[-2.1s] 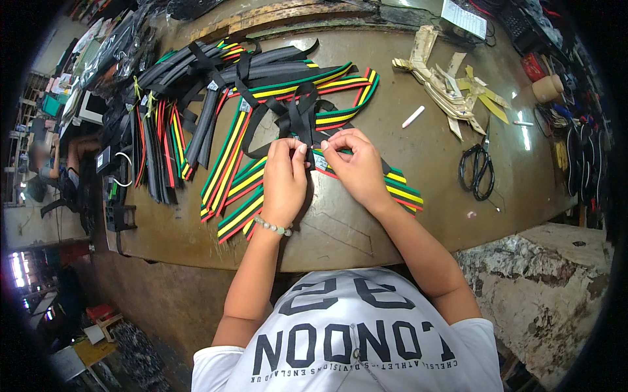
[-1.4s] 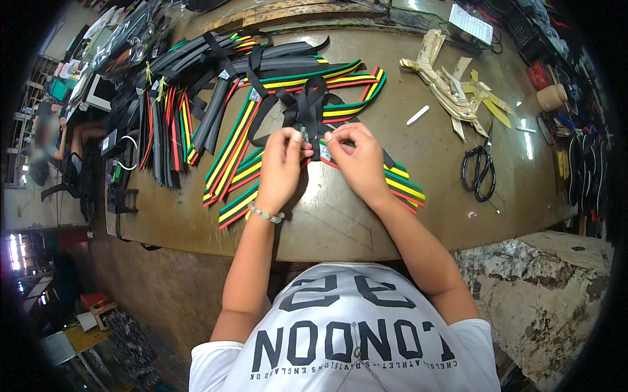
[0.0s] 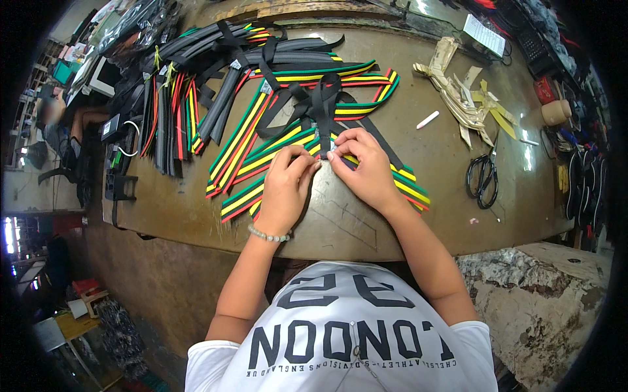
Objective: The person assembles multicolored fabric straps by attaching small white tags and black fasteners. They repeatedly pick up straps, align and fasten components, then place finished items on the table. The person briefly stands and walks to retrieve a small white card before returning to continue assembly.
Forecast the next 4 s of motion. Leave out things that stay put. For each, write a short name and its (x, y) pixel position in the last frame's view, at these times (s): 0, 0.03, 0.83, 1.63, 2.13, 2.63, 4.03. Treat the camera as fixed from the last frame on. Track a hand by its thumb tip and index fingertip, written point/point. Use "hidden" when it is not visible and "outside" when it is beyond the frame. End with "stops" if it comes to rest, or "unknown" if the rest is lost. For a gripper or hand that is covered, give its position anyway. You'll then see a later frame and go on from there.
green, yellow and red striped strap with black loop: (325, 146) (324, 146) (324, 144) (327, 126) stops
small purple thread-picking tool: (339, 142) (338, 142) (343, 137) (458, 121) (347, 120) (348, 126) (351, 134)
left hand: (315, 166)/(312, 161) (315, 167)/(312, 161) (320, 165)/(313, 147) (311, 157)/(312, 138) (319, 142)/(314, 131) (323, 142)/(318, 136) (309, 141)/(307, 132)
right hand: (334, 156)/(342, 155) (334, 154)/(341, 153) (332, 134)/(338, 137) (465, 110)/(454, 102) (350, 117)/(347, 121) (350, 123)/(348, 127) (343, 136)/(346, 140)

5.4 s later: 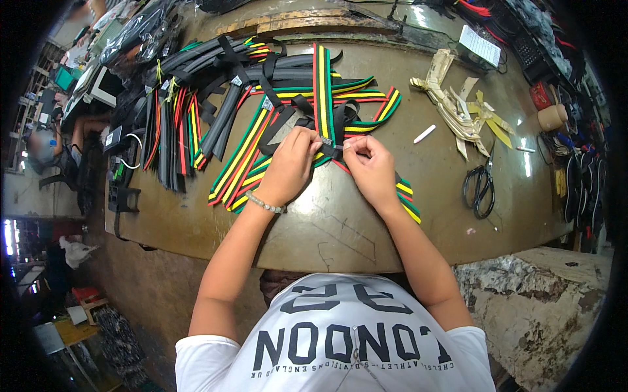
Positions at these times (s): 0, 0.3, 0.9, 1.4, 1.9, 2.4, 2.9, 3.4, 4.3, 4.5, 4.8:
green, yellow and red striped strap with black loop: (329, 149) (322, 147) (318, 145) (318, 143) (324, 142) (254, 5) (262, 77) (260, 76) (275, 95) (263, 88) (229, 25)
green, yellow and red striped strap with black loop: hidden hidden hidden hidden (327, 154) (327, 154) (324, 155) (350, 179) stops
small purple thread-picking tool: (350, 148) (342, 144) (334, 145) (333, 143) (399, 123) (431, 127) (344, 142) (412, 119) (415, 121) stops
left hand: (317, 146)/(314, 140) (308, 143)/(305, 141) (306, 142)/(303, 142) (291, 130)/(293, 133) (310, 144)/(339, 130) (252, 42)/(245, 9) (314, 163)/(302, 140) (262, 91)/(257, 76) (270, 102)/(282, 99) (248, 80)/(273, 97) (224, 34)/(255, 6)
right hand: (344, 145)/(346, 149) (335, 141)/(340, 144) (323, 143)/(329, 146) (326, 139)/(330, 141) (401, 110)/(394, 113) (436, 108)/(426, 105) (344, 134)/(341, 138) (421, 108)/(412, 111) (424, 111)/(414, 115) unknown

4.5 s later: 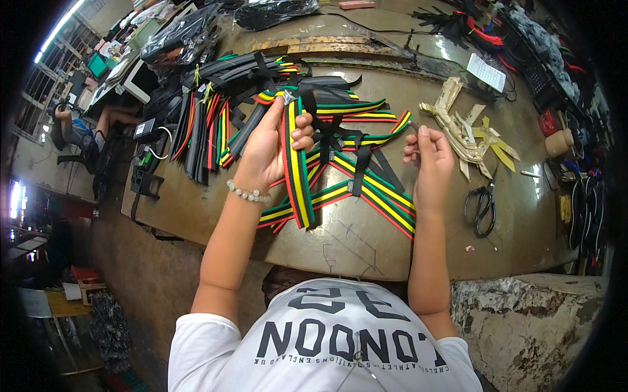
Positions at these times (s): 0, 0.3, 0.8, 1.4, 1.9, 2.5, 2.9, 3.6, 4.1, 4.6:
green, yellow and red striped strap with black loop: (289, 100) (265, 43) (284, 95) stops
green, yellow and red striped strap with black loop: (357, 187) (357, 187) (356, 187) (356, 185) (353, 185) (355, 184) (359, 183) (355, 187) (354, 186) (349, 212)
small purple thread-picking tool: (420, 139) (422, 140) (392, 138) (370, 176) (366, 180) (394, 177) (382, 179) (372, 176) (385, 169) (459, 179)
left hand: (278, 92)/(297, 108) (261, 51)/(288, 30) (350, 198)/(339, 176) (353, 169)/(349, 172) (345, 174)/(340, 176) (365, 204)/(361, 199) (359, 168)/(354, 166) (340, 160)/(341, 165) (353, 209)/(348, 191) (349, 235)/(352, 214)

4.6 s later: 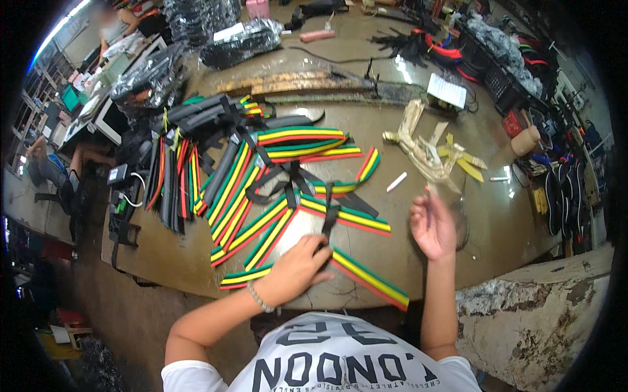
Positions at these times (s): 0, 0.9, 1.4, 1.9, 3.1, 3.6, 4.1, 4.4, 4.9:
green, yellow and red striped strap with black loop: (325, 249) (332, 226) (331, 226) (333, 226) (331, 226) (329, 220) (331, 226) (342, 216) (242, 134)
small purple thread-picking tool: (428, 201) (346, 215) (342, 218) (343, 217) (341, 218) (341, 199) (415, 200) (426, 234) (426, 232)
left hand: (327, 270)/(327, 250) (323, 219)/(315, 222) (320, 219)/(313, 223) (323, 222)/(318, 223) (317, 224)/(313, 225) (341, 303)/(332, 287) (323, 242)/(349, 225) (329, 215)/(346, 204) (243, 149)/(230, 134)
right hand: (433, 196)/(424, 189) (341, 211)/(343, 212) (333, 218)/(339, 221) (337, 216)/(341, 219) (338, 217)/(340, 220) (344, 195)/(339, 199) (419, 197)/(408, 195) (433, 221)/(425, 217) (433, 221)/(425, 217)

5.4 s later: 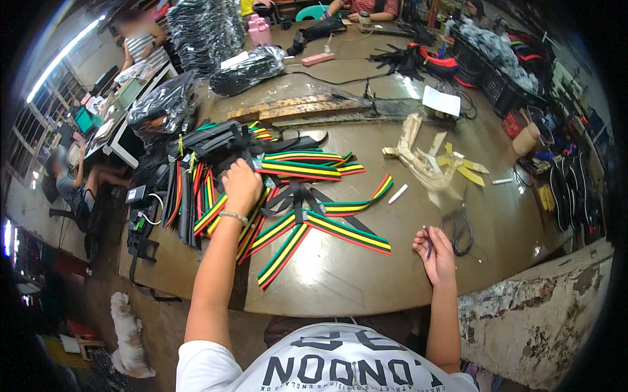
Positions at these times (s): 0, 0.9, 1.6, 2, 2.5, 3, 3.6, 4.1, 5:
green, yellow and red striped strap with black loop: (253, 164) (268, 177) stops
green, yellow and red striped strap with black loop: (299, 217) (299, 217) (328, 222) (330, 235) (328, 241) stops
small purple thread-picking tool: (430, 244) (459, 221) (374, 217) (350, 231) (343, 228) (341, 235) (363, 230) (343, 234) (344, 223)
left hand: (254, 174)/(241, 165) (308, 252)/(308, 238) (317, 234)/(305, 222) (330, 229)/(320, 227) (326, 231)/(318, 233) (317, 232)/(312, 233) (315, 250)/(315, 249) (328, 251)/(322, 247) (324, 259)/(316, 247)
right hand: (433, 230)/(427, 231) (459, 217)/(461, 212) (381, 218)/(373, 218) (351, 227)/(346, 232) (341, 227)/(342, 230) (334, 234)/(338, 236) (357, 215)/(352, 219) (343, 232)/(343, 236) (349, 222)/(345, 225)

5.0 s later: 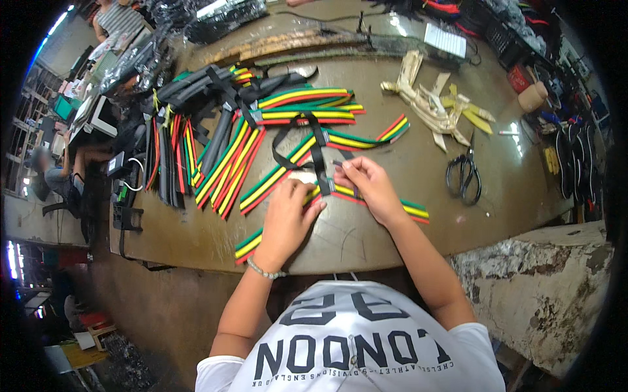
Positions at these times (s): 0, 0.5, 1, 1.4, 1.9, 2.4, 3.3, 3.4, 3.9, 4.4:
green, yellow and red striped strap with black loop: (326, 187) (315, 169) (316, 172) (314, 170) (313, 171) (320, 174) (321, 173) (324, 175) (319, 74) (251, 114)
small purple thread-picking tool: (341, 165) (376, 149) (332, 167) (329, 167) (325, 175) (342, 165) (351, 162) (360, 160) (399, 142) (393, 157)
left hand: (320, 207)/(309, 193) (303, 176)/(305, 174) (308, 177)/(307, 182) (300, 173)/(297, 178) (302, 177)/(299, 179) (301, 188)/(297, 187) (312, 179)/(321, 168) (308, 170)/(326, 159) (320, 108)/(304, 76) (266, 125)/(242, 112)
right hand: (347, 163)/(341, 168) (386, 140)/(377, 146) (331, 165)/(331, 171) (328, 167)/(330, 172) (316, 179)/(323, 180) (340, 161)/(342, 165) (347, 155)/(347, 160) (358, 151)/(355, 155) (410, 133)/(402, 138) (397, 136)/(388, 140)

